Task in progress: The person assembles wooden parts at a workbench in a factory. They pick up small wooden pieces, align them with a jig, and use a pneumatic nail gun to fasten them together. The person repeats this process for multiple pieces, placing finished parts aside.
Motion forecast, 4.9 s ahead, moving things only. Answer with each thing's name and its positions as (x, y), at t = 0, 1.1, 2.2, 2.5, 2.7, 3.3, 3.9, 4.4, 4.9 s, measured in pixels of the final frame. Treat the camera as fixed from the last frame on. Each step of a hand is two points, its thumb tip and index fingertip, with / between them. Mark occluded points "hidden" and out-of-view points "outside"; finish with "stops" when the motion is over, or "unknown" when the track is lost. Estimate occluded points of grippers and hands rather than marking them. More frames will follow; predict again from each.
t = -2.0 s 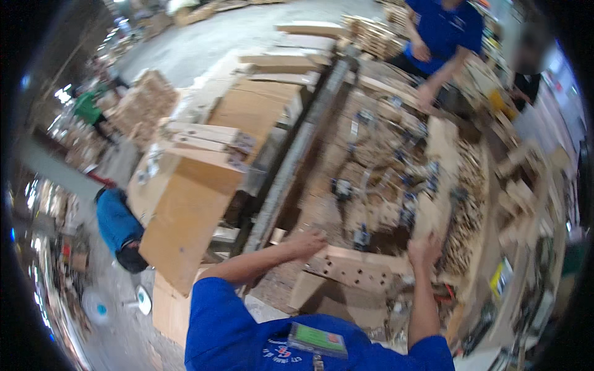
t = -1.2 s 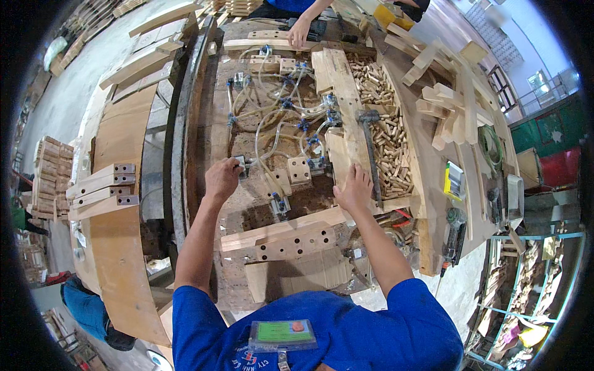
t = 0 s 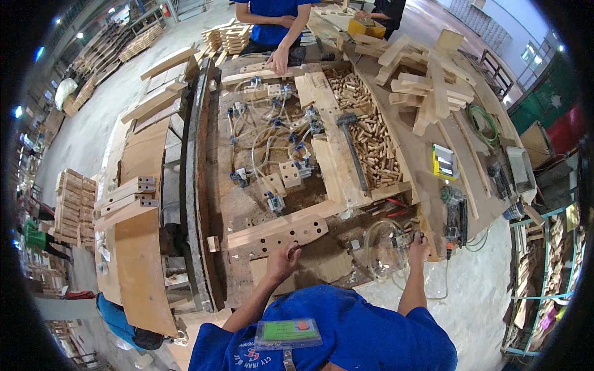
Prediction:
right hand: (416, 231)/(420, 235) (415, 231)/(415, 239) (416, 230)/(420, 229) (415, 231)/(419, 229) (415, 231)/(419, 228) (411, 234)/(418, 230) (414, 232)/(419, 230) (419, 230)/(425, 231) (446, 220)/(459, 214)

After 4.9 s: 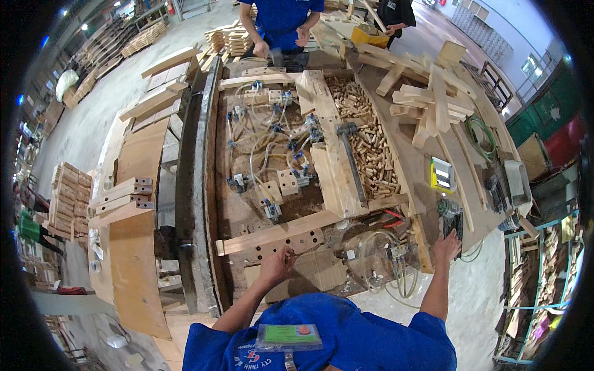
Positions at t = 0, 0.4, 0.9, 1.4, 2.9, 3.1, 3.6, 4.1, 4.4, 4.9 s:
pneumatic nail gun: (451, 221) (453, 221) (352, 225) (341, 215) (382, 217) (435, 214) (451, 227) stops
left hand: (294, 259)/(290, 253) (313, 264)/(308, 260) (352, 247)/(349, 241) (347, 239)/(346, 235) (353, 242)/(353, 238) (319, 241)/(320, 238) (241, 182)/(233, 176) (246, 209)/(242, 204) (256, 238)/(251, 238) (267, 237)/(256, 235)
right hand: (443, 233)/(456, 227) (447, 223)/(451, 225) (371, 220)/(363, 233) (357, 207)/(350, 230) (390, 208)/(387, 223) (426, 211)/(432, 215) (426, 227)/(436, 218) (399, 249)/(411, 240) (405, 248)/(415, 241) (400, 249)/(407, 246)

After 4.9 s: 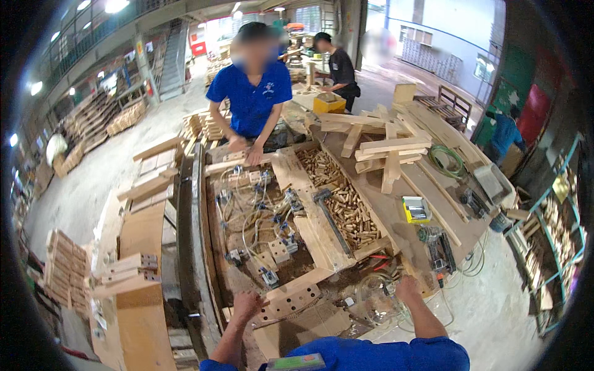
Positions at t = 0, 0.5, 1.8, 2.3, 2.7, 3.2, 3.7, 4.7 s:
L-shaped wooden assembly: (314, 276) (313, 275) (407, 131) (403, 136) (399, 141) (394, 147) stops
mitred wooden bar with holes: (125, 286) (125, 286) (125, 286) (125, 286) (125, 286) (125, 286) (125, 291) (161, 302)
mitred wooden bar with holes: (125, 275) (125, 275) (125, 275) (125, 275) (125, 275) (125, 275) (125, 275) (164, 293)
left hand: (270, 300)/(260, 300) (270, 295)/(256, 298) (274, 304)/(272, 301) (187, 353)/(171, 357) unknown
right hand: (396, 285)/(403, 280) (395, 287)/(404, 280) (403, 159)/(415, 160) unknown

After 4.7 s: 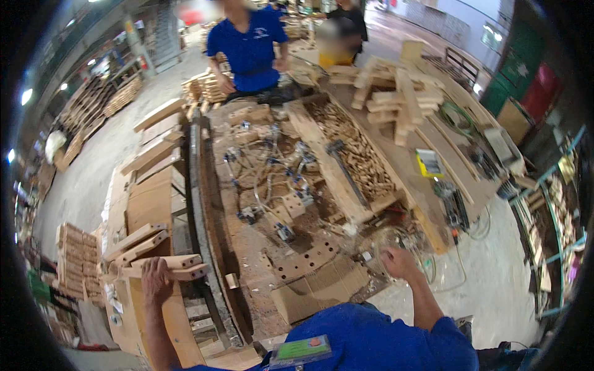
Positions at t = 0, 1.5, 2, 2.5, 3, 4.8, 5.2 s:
mitred wooden bar with holes: (172, 274) (323, 282) (324, 279) (322, 281) (320, 283) (325, 279) (331, 263)
mitred wooden bar with holes: (175, 262) (334, 281) (335, 279) (336, 278) (334, 278) (335, 280) (342, 263)
left hand: (172, 278)/(163, 260) (318, 301)/(312, 277) (321, 299)/(315, 278) (320, 299)/(315, 278) (312, 298)/(314, 277) (321, 302)/(313, 281) (333, 281)/(317, 268)
right hand: (382, 256)/(383, 251) (353, 266)/(351, 264) (344, 272)/(346, 272) (369, 174)/(365, 166) (361, 169)/(359, 166) (343, 269)/(348, 268) (332, 273)/(330, 265)

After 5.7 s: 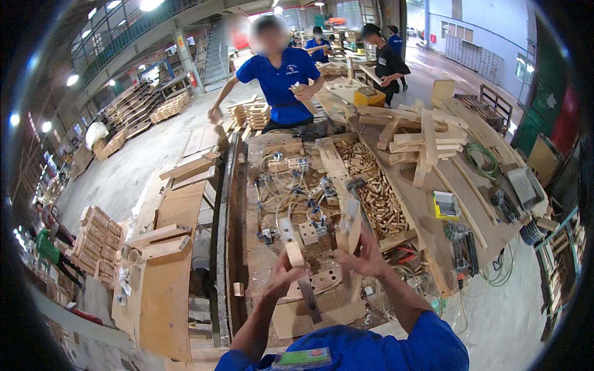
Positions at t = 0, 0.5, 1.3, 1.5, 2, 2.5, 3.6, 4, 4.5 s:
mitred wooden bar with holes: (293, 250) (272, 235) (283, 235) (269, 199) (311, 273) (308, 270) (301, 274) stops
mitred wooden bar with holes: (349, 232) (327, 215) (325, 225) (359, 244) (343, 219) (337, 227) (336, 221) (335, 223) (338, 228)
left hand: (303, 271)/(300, 251) (288, 259)/(267, 220) (285, 261)/(268, 214) (277, 225)/(256, 189) (293, 290)/(289, 274) (289, 285)/(288, 269) (267, 269)/(264, 259) (267, 237)/(264, 235) (273, 273)/(271, 271)
right hand: (334, 255)/(340, 227) (338, 247)/(329, 204) (334, 251)/(330, 210) (324, 214)/(335, 185) (339, 258)/(341, 261) (347, 272)/(349, 271) (342, 245)/(352, 224) (342, 245)/(352, 223) (409, 284)/(420, 279)

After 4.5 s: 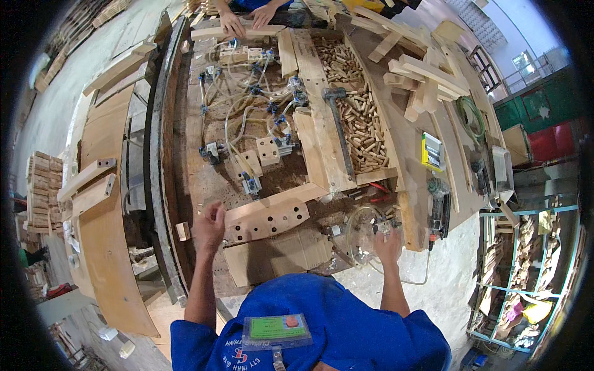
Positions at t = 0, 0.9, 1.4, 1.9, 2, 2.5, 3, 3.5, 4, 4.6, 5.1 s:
left hand: (223, 207)/(220, 203) (265, 237)/(260, 233) (266, 237)/(262, 232) (263, 238)/(259, 234) (264, 238)/(259, 234) (264, 238)/(260, 234) (266, 238)/(262, 233) (265, 239)/(261, 233) (266, 237)/(263, 230) (266, 236)/(265, 229) (263, 239)/(259, 233)
right hand: (379, 229)/(391, 224) (393, 215)/(396, 217) (399, 212)/(404, 212) (397, 214)/(399, 218) (398, 214)/(398, 218) (397, 214)/(400, 217) (399, 214)/(403, 217) (427, 210)/(432, 210) (386, 218)/(390, 210) (387, 223)/(392, 213) (388, 230)/(393, 225)

